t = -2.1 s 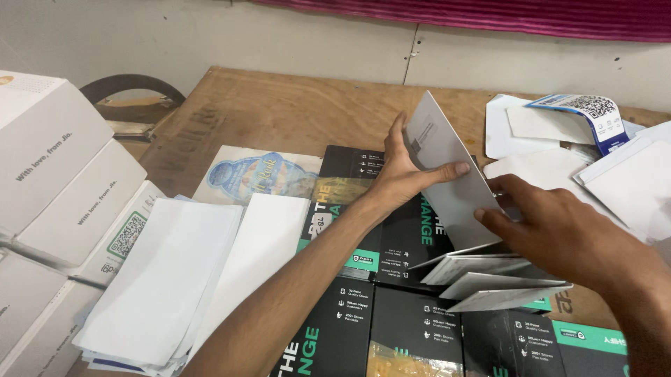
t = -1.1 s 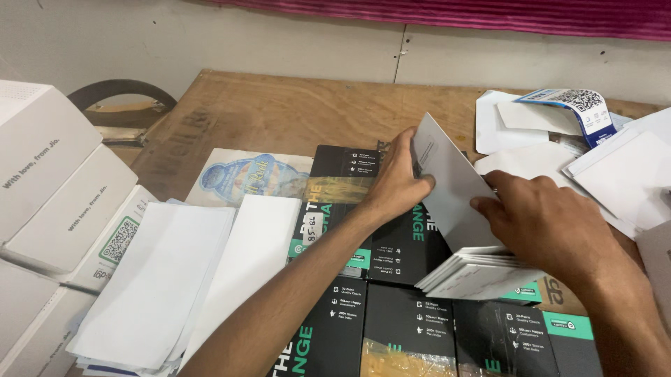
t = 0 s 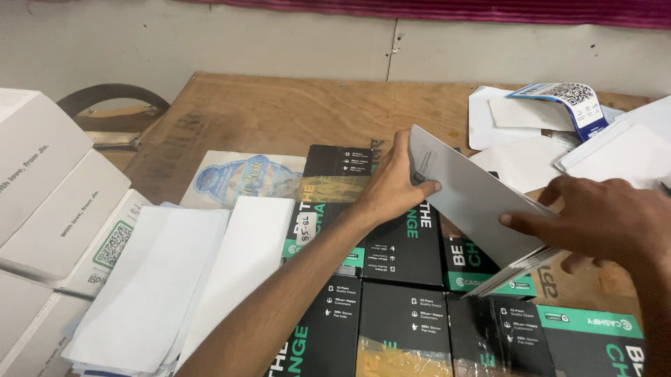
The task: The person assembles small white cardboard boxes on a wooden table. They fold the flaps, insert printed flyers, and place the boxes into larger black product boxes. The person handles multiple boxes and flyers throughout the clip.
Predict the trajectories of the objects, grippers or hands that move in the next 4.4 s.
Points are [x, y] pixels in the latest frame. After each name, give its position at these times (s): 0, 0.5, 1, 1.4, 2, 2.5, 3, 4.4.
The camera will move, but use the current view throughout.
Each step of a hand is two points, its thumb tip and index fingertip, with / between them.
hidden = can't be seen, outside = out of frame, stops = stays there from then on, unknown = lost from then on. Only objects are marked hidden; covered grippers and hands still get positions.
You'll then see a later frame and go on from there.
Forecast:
stack of white L-shaped QR stands: [477, 207] [479, 201] [470, 209] [464, 208] [469, 138] [463, 165] [457, 171] [428, 179]
left hand: [437, 186]/[409, 129] [442, 184]/[406, 133] [442, 205]/[413, 140] [443, 207]/[414, 135] [430, 149]/[387, 114] [420, 176]/[421, 142] [407, 169]/[413, 134] [359, 149]/[353, 141]
right hand: [510, 224]/[553, 221] [521, 213]/[548, 212] [506, 222]/[518, 218] [484, 227]/[511, 226] [481, 156]/[496, 153] [446, 187]/[452, 184] [433, 188]/[451, 183] [436, 208]/[443, 178]

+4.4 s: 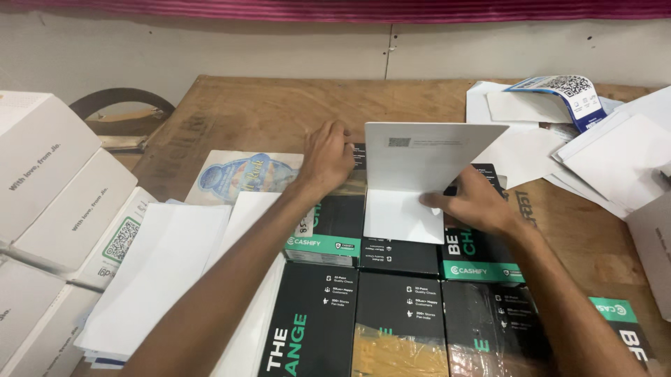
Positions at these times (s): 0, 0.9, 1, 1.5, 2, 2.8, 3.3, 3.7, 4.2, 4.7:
stack of white L-shaped QR stands: [417, 173] [399, 178] stops
bunch of long white cards: [616, 159] [616, 159] [616, 159] [616, 159] [631, 141] [617, 141] [670, 54] [562, 91] [215, 274] [234, 297]
left hand: [350, 145]/[345, 138] [528, 196]/[509, 154] [525, 193]/[500, 162] [517, 185]/[505, 172] [521, 194]/[507, 167] [519, 186]/[509, 170] [624, 115]/[606, 135] [507, 108]/[491, 53] [201, 358]/[168, 282] outside/[190, 319]
right hand: [425, 201]/[434, 172] [543, 188]/[558, 175] [540, 186]/[560, 173] [559, 175]/[590, 160] [556, 174]/[586, 170] [577, 177]/[604, 168] outside unknown

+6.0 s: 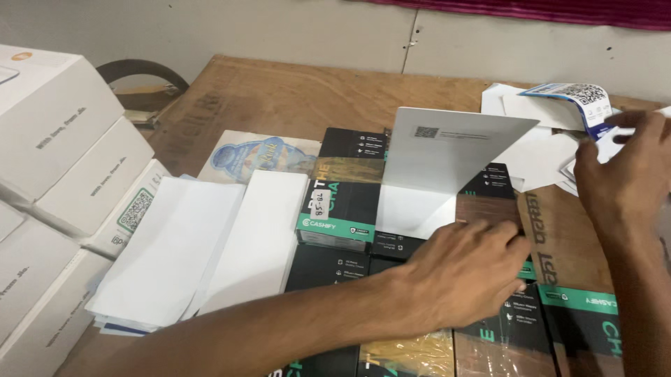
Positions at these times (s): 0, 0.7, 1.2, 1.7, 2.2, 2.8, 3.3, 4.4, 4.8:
bunch of hiring flyers: hidden [655, 152] [568, 136] [572, 114] [661, 3] [507, 168] [425, 233] [429, 240] [423, 243]
white paper with purple handwriting: [540, 157] [540, 157] [529, 158] [547, 145] [592, 263] [354, 238] [321, 277] [328, 252] hidden
left hand: [513, 284]/[500, 252] [545, 203]/[521, 168] [533, 205]/[530, 186] [560, 180]/[564, 171] [546, 238]/[537, 211] [336, 208]/[332, 181] [331, 230]/[338, 196] [341, 225]/[342, 211] [343, 226]/[331, 209]
right hand: [585, 155]/[615, 144] [601, 190]/[615, 207] [574, 176]/[589, 177] [632, 140]/[633, 149] outside [592, 196]/[587, 193] [487, 238]/[493, 228] [473, 256]/[483, 246] [470, 255]/[486, 244]

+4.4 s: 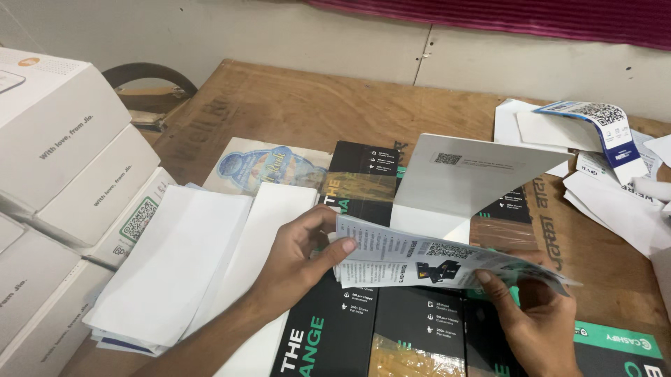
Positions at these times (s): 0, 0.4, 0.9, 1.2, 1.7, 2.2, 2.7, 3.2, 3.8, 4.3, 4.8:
bunch of hiring flyers: [440, 262] [434, 265] [438, 262] [430, 258] [415, 268] [225, 241] [199, 261] [185, 257] [185, 254] [169, 257] [171, 249]
left hand: [353, 246]/[353, 231] [354, 246]/[343, 228] [352, 261]/[349, 217] [351, 256]/[348, 219] [305, 289]/[309, 246] [126, 284]/[111, 237] [120, 293]/[101, 257] [190, 308]/[183, 269] [190, 315]/[203, 284] [194, 284]/[190, 255] [453, 355]/[455, 311]
right hand: [485, 279]/[495, 269] [482, 279]/[499, 267] [478, 280]/[496, 260] [473, 280]/[492, 261] [470, 276]/[494, 247] [250, 208]/[272, 171] [199, 219]/[196, 197] [205, 231]/[215, 204] [203, 230]/[212, 203] [211, 229]/[209, 216] [485, 268]/[496, 268]

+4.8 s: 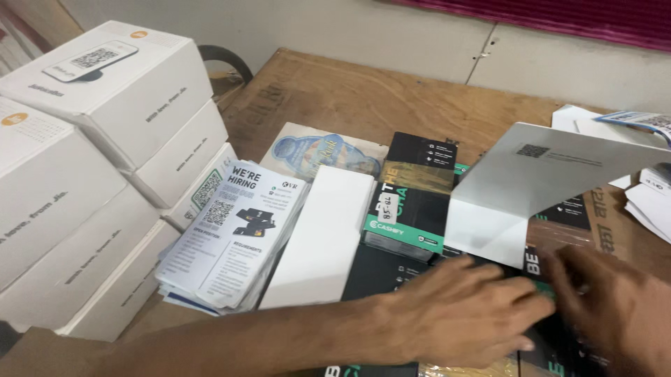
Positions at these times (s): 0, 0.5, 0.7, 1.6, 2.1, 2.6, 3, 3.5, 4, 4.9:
crumpled bunch of hiring flyers: [652, 204] [661, 191] outside outside outside outside outside outside outside outside
curled blue Paytm QR sticker: [652, 123] [652, 123] [652, 123] [652, 123] [652, 123] [652, 123] [652, 123] outside [668, 117] outside
left hand: [526, 349]/[528, 306] [628, 248]/[613, 224] [624, 248]/[617, 222] [626, 242]/[616, 211] [624, 241]/[614, 206] [623, 240]/[614, 211] [626, 242]/[610, 216] [622, 243]/[607, 220] [625, 240]/[611, 213] [627, 239]/[615, 203]
right hand: [550, 269]/[562, 270] [619, 210]/outside [630, 202]/[667, 205] [637, 193]/[648, 178] [625, 190]/[639, 177] [633, 185]/[659, 179] [629, 191]/outside [627, 190]/[657, 166] [628, 195]/[660, 157] outside

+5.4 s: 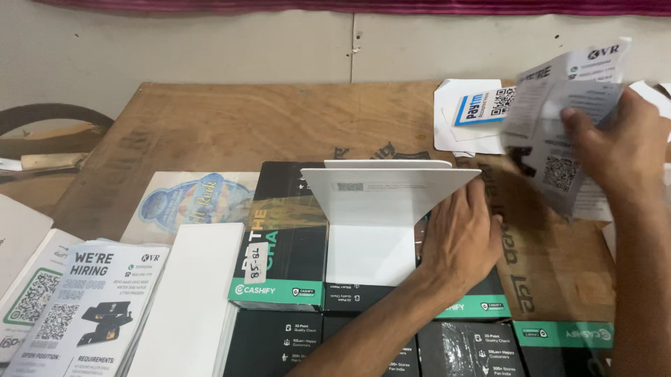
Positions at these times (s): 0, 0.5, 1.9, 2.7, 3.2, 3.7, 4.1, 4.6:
crumpled bunch of hiring flyers: [561, 131] [520, 205] [478, 206] [473, 182] [474, 220] [470, 255] [489, 249] [521, 227]
creased hiring flyer: hidden [461, 122] [461, 122] [521, 103] [509, 129] [492, 157] [533, 163] [571, 214]
off-white rectangular sheet: [467, 128] [467, 128] [467, 128] [515, 187] [542, 220] [499, 241] [469, 147] [487, 194]
left hand: [499, 218]/[477, 186] [488, 183]/[475, 186] [458, 192]/[459, 188] [457, 192]/[454, 191] [452, 198]/[450, 191] [486, 209]/[468, 186] [459, 191]/[456, 193] [454, 198]/[453, 210]
right hand: [573, 117]/[589, 119] [532, 172]/[539, 164] [486, 174]/[494, 158] [547, 138]/[555, 125] [571, 160]/[570, 146] [521, 183]/[522, 173] [579, 162]/[582, 157] [590, 154]/[573, 148]

